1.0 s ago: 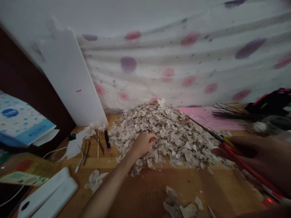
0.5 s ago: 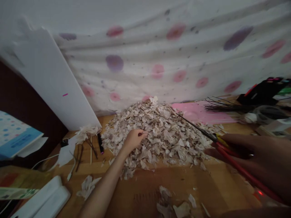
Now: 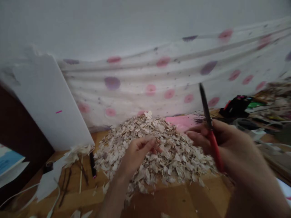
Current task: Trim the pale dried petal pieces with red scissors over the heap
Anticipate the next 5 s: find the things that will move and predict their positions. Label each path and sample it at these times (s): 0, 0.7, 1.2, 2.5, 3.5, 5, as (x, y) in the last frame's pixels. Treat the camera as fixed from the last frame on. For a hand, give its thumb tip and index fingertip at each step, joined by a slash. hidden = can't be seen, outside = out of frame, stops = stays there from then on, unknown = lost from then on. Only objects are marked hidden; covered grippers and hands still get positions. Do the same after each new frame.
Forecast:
red-handled scissors: (211, 130) (178, 135) (175, 129) (194, 120) (210, 133) (174, 136)
pale dried petal: (156, 144) (157, 138) (149, 128) (149, 130) hidden hidden
pale dried petal: hidden hidden hidden hidden (163, 149) (154, 138)
left hand: (156, 139)/(161, 144) (156, 138)/(156, 143) (145, 128)/(147, 133) (145, 131)/(147, 137) (164, 153)/(164, 150) (152, 137)/(150, 143)
right hand: (187, 134)/(195, 138) (158, 136)/(173, 140) (154, 134)/(167, 137) (175, 119)/(173, 127) (210, 138)/(225, 146) (150, 143)/(169, 145)

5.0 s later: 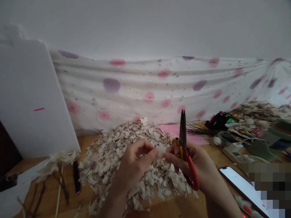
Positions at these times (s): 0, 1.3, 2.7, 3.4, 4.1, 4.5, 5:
red-handled scissors: (184, 150) (183, 147) (153, 161) (153, 160) (156, 160) (155, 162) (158, 162)
pale dried petal: (161, 151) (152, 146) (136, 132) (138, 137) (133, 137) (134, 142) (132, 141)
left hand: (159, 149)/(156, 155) (149, 145)/(147, 152) (135, 134)/(137, 140) (138, 136)/(139, 143) (133, 136)/(132, 143) (133, 142)/(130, 148) (132, 141)/(129, 148)
right hand: (161, 157)/(176, 159) (163, 150)/(176, 156) (146, 187)/(144, 155) (146, 183)/(151, 165) (141, 171)/(157, 170) (153, 181)/(156, 172) (148, 172)/(159, 173)

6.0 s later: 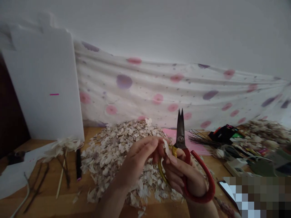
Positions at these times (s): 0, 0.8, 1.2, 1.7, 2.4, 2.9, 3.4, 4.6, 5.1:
red-handled scissors: (182, 153) (168, 160) (161, 164) (160, 164) (161, 165) (162, 164) (178, 153) (169, 158) (158, 164)
pale dried petal: (166, 147) (145, 136) (151, 140) (149, 140) (146, 145) (144, 146) (155, 147) (149, 135) (149, 138)
left hand: (158, 140)/(168, 148) (145, 133)/(143, 138) (151, 137)/(148, 140) (150, 139)/(146, 142) (147, 141)/(143, 142) (144, 143)/(140, 143) (153, 140)/(153, 144) (148, 132)/(148, 139) (150, 135)/(149, 140)

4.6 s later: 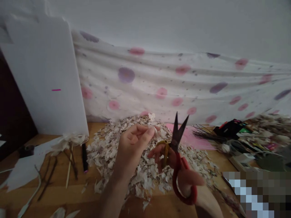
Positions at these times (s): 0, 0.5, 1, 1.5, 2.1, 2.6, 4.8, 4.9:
red-handled scissors: (176, 154) (165, 160) (166, 161) (165, 159) (167, 161) (167, 161) (216, 172) (217, 172)
left hand: (154, 127)/(153, 134) (156, 130)/(154, 136) (156, 129)/(154, 134) (154, 127)/(152, 133) (155, 129)/(154, 134) (153, 130)/(152, 134) (131, 187)/(133, 187) (142, 183)/(145, 173)
right hand: (188, 168)/(155, 158) (161, 185)/(151, 152) (163, 187)/(162, 164) (148, 178)/(159, 161) (170, 183)/(163, 166) (168, 186)/(168, 170) (206, 176)/(220, 186) (204, 173)/(221, 189)

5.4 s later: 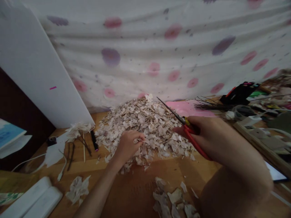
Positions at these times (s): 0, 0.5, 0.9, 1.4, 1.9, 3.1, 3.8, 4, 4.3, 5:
red-handled scissors: (186, 125) (187, 115) (175, 122) (192, 112) (230, 106) (217, 117) (216, 119) (219, 119) (217, 118) (197, 112)
pale dried petal: (143, 139) (155, 120) (156, 120) (145, 125) hidden hidden hidden hidden hidden hidden
left hand: (141, 140)/(145, 143) (150, 122)/(157, 122) (155, 119)/(153, 122) (145, 124)/(146, 127) (147, 144)/(147, 141) (171, 129)/(166, 132) (166, 140)/(167, 137) (157, 121)/(156, 116) (159, 111)/(166, 107) (160, 118)/(168, 122)
right hand: (172, 126)/(193, 136) (159, 122)/(177, 128) (157, 121)/(167, 125) (175, 110)/(195, 121) (210, 101)/(214, 114) (199, 113)/(218, 129) (197, 117)/(217, 131) (202, 114)/(217, 131) (202, 116)/(218, 132) (170, 115)/(184, 121)

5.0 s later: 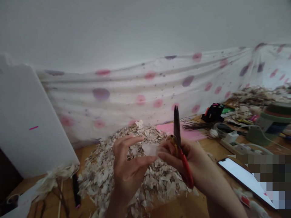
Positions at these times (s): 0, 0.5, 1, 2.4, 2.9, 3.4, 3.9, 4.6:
red-handled scissors: (179, 147) (172, 147) (170, 147) (165, 145) (145, 157) (142, 160) (139, 163) (138, 163)
broad pale dried petal: (151, 150) (146, 149) (146, 156) (143, 145) (115, 137) (120, 140) (123, 140) (121, 141)
left hand: (149, 155)/(157, 160) (145, 148)/(147, 154) (141, 150)/(142, 157) (140, 147)/(139, 151) (116, 141)/(116, 148) (120, 145)/(118, 156) (124, 143)/(122, 152) (121, 140)/(123, 142)
right hand: (157, 153)/(171, 156) (148, 155)/(165, 156) (149, 154)/(163, 159) (142, 150)/(157, 156) (138, 183)/(135, 157) unknown

